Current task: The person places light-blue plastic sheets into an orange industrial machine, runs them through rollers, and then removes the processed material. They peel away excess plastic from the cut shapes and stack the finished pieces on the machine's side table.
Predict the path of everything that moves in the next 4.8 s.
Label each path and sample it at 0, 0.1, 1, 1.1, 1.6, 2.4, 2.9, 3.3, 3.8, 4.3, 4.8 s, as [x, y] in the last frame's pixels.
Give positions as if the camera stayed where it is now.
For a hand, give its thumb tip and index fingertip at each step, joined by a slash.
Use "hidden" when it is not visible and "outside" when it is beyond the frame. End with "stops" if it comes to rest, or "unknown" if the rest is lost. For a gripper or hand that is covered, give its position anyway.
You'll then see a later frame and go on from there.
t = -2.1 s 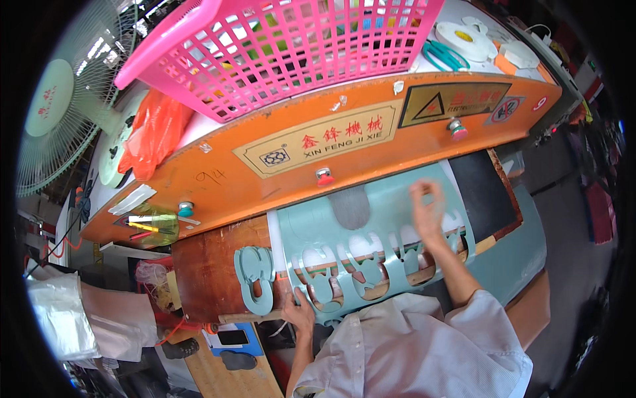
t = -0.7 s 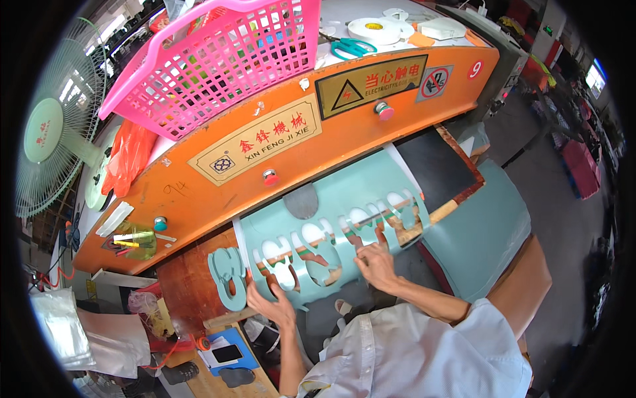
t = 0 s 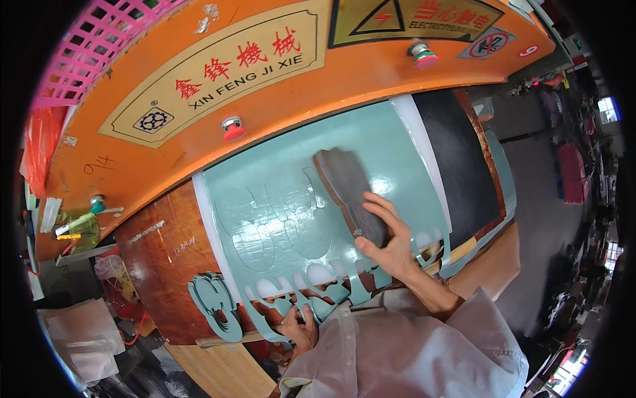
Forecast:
gray cutting die: [350, 194] [362, 193] hidden hidden hidden [360, 168] [416, 171] [413, 157] [437, 133] [446, 117] [444, 120]
light-blue plastic sheet with cutouts: [318, 214] [316, 213] [324, 183] [320, 175] [341, 182] [330, 217] [323, 202] [329, 192] [324, 191] [325, 188] [334, 187]
brown wooden sliding machine table: [308, 219] [308, 219] [306, 171] [307, 165] [321, 165] [323, 201] stops
left hand: [305, 307]/[299, 308] [304, 307]/[298, 308] [263, 220]/[260, 229] [258, 205]/[256, 215] [257, 205]/[256, 211] [299, 296]/[301, 302] [306, 308]/[308, 315] [305, 299]/[308, 308] [328, 281]/[304, 285] [350, 265]/[334, 273] [349, 273]/[343, 286]
right hand: [354, 242]/[360, 209] [361, 240]/[368, 211] [445, 80]/[448, 84] [450, 102]/[453, 103] [448, 138]/[448, 137] [353, 219]/[371, 185] [413, 212]/[422, 185] [412, 198]/[420, 173] [436, 177]/[444, 147] [453, 156]/[455, 136] [449, 161]/[453, 138]

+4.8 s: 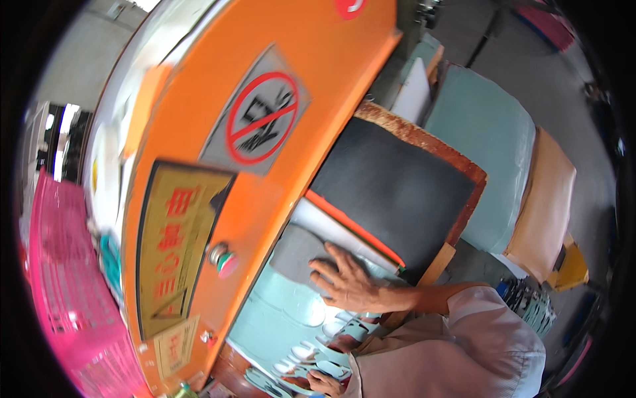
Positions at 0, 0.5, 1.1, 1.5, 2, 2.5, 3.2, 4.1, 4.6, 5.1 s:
gray cutting die: [303, 258] [294, 302] [296, 306] [290, 317] [281, 314] [296, 308] [281, 305] hidden hidden [288, 307]
light-blue plastic sheet with cutouts: [283, 313] [287, 317] [288, 321] [290, 319] [289, 320] [290, 316] [280, 312] [245, 333] [261, 336] [272, 351]
brown wooden sliding machine table: [288, 308] [288, 308] [288, 308] [288, 308] [288, 308] [288, 308] [288, 308] [257, 294] [259, 293] [283, 323]
left hand: [309, 370]/[316, 372] [306, 377]/[313, 380] [307, 377]/[314, 379] [308, 377]/[315, 379] [309, 378]/[316, 380] [308, 375]/[315, 378] [297, 372]/[305, 374] [232, 349]/[245, 351] [243, 356]/[250, 355] [285, 386]/[277, 384]
right hand: [326, 294]/[317, 275] [315, 321]/[307, 308] [303, 314]/[289, 290] [310, 313]/[288, 299] [299, 328]/[287, 307] [319, 323]/[303, 308] [300, 314]/[295, 295] [279, 286]/[287, 273] [304, 283]/[311, 273] [329, 328]/[337, 309]

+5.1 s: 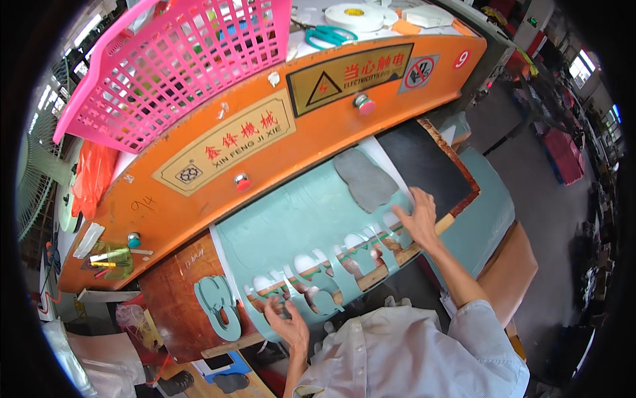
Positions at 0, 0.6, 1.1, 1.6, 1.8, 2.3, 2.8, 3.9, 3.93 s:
gray cutting die: [365, 180] [393, 218] [371, 245] [361, 239] [319, 233] [284, 236] [281, 233] hidden hidden
light-blue plastic sheet with cutouts: [308, 234] [323, 251] [325, 264] [318, 265] [322, 271] [319, 265] stops
brown wooden sliding machine table: [303, 239] [309, 267] [309, 267] [309, 267] [309, 267] [309, 267] [309, 267] [276, 245] [284, 238]
left hand: [286, 302]/[275, 297] [255, 264]/[235, 256] [280, 296]/[256, 287] [272, 272]/[251, 259] [276, 279]/[254, 266] [276, 278]/[255, 266] [266, 279]/[249, 267] [239, 280]/[240, 279] [240, 275]/[240, 273]
right hand: [394, 212]/[409, 192] [396, 235]/[396, 197] [381, 247]/[363, 236] [360, 269]/[367, 245] [327, 268]/[329, 244] [289, 267]/[288, 245] [284, 263]/[285, 240] [400, 156]/[401, 151] [405, 160]/[408, 156]

